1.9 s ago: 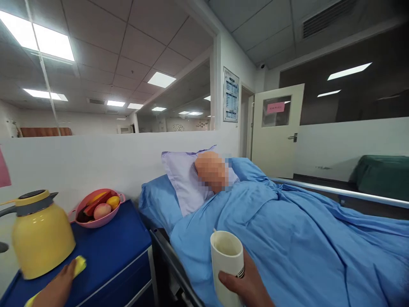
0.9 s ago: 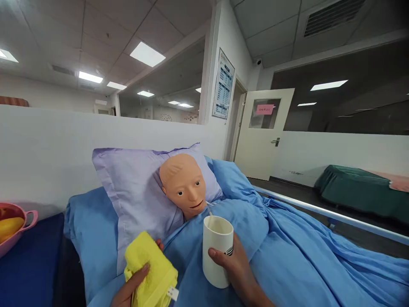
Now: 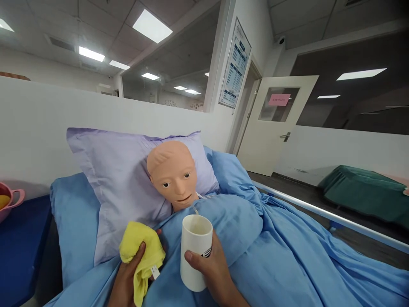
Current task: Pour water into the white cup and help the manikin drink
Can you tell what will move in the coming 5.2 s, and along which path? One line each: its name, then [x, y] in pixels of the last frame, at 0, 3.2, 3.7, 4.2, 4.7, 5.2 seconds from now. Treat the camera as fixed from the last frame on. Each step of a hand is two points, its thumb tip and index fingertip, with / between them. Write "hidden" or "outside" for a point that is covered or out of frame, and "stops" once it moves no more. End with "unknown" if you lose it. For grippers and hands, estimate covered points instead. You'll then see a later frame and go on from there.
white cup with straw: [196, 252] [196, 253] [196, 254] [198, 255] [212, 251] [217, 243]
yellow cloth: [142, 256] hidden hidden [129, 254] [206, 208] [192, 220]
right hand: [186, 251]/[190, 229] [191, 255]/[188, 234] [189, 258]/[188, 234] [194, 259]/[192, 233] [212, 240]/[210, 220] [221, 232]/[217, 212]

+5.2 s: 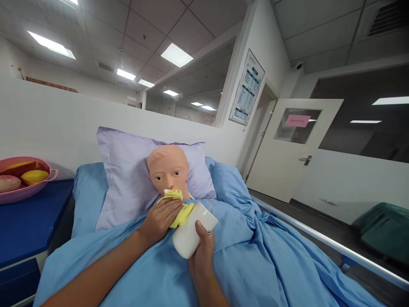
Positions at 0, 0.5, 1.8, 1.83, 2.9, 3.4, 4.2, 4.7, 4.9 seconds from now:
white cup with straw: [194, 230] [194, 232] [191, 229] [191, 229] [192, 231] [190, 235] [176, 236] stops
yellow cloth: [176, 208] [184, 203] [164, 203] [166, 203] [184, 197] [173, 204] [143, 211] stops
left hand: [175, 215]/[184, 207] [181, 209]/[191, 202] [167, 206]/[166, 198] [168, 206]/[167, 197] [183, 204]/[194, 197] [179, 217]/[189, 210] [140, 204]/[141, 202] stops
right hand: [197, 219]/[200, 207] [198, 219]/[201, 208] [195, 218]/[191, 213] [195, 218]/[192, 213] [198, 219]/[198, 210] [189, 228]/[190, 217] [168, 233]/[174, 224] [175, 226]/[183, 213] [174, 226]/[186, 210]

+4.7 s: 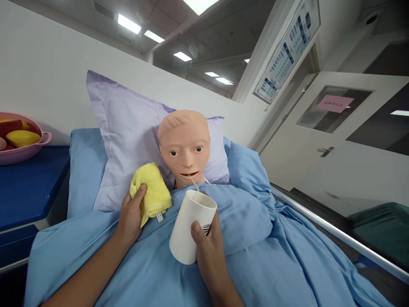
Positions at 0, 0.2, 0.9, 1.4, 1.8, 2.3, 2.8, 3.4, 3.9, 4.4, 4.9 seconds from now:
white cup with straw: [192, 227] [191, 227] [190, 229] [189, 229] [188, 229] [188, 229] [188, 229] [192, 231] [217, 230] [217, 226] [214, 224]
yellow cloth: [150, 193] [150, 192] [150, 192] [151, 192] [151, 192] [151, 192] [151, 192] [150, 191] [219, 187] [201, 190] [206, 185]
left hand: [147, 184]/[147, 179] [147, 184]/[148, 179] [147, 184]/[148, 180] [148, 184]/[148, 179] [149, 185]/[149, 180] [149, 184]/[148, 180] [149, 184]/[148, 180] [148, 184]/[146, 180] [208, 190]/[217, 190] [200, 199]/[210, 194] [200, 193]/[212, 193]
right hand: [192, 219]/[199, 200] [192, 220]/[203, 196] [188, 224]/[200, 198] [185, 225]/[198, 196] [186, 223]/[196, 196] [185, 224]/[195, 196] [185, 224]/[194, 196] [191, 225]/[203, 199] [234, 215]/[224, 205] [235, 212]/[224, 204] [231, 212]/[224, 200]

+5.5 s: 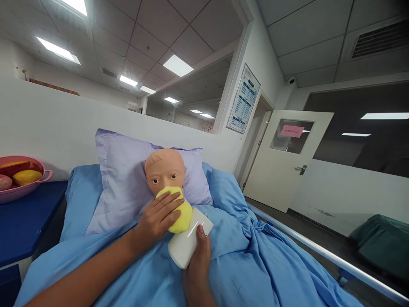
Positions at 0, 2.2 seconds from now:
white cup with straw: [190, 238] [98, 240]
yellow cloth: [176, 210] outside
left hand: [175, 216]/[182, 214] outside
right hand: [201, 224]/[197, 217] [91, 228]/[122, 220]

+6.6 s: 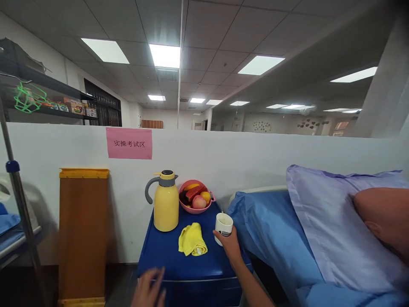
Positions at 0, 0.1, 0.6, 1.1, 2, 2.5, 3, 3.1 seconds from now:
white cup with straw: [223, 229] [222, 228] [223, 254] [229, 284] outside outside outside outside
yellow thermos jug: [166, 203] [166, 203] [166, 204] [162, 206] [158, 273] [149, 298] [187, 302] [189, 301]
right hand: [214, 229]/[224, 221] [215, 228]/[223, 222] [215, 249]/[223, 244] [220, 278]/[229, 264] outside outside outside outside

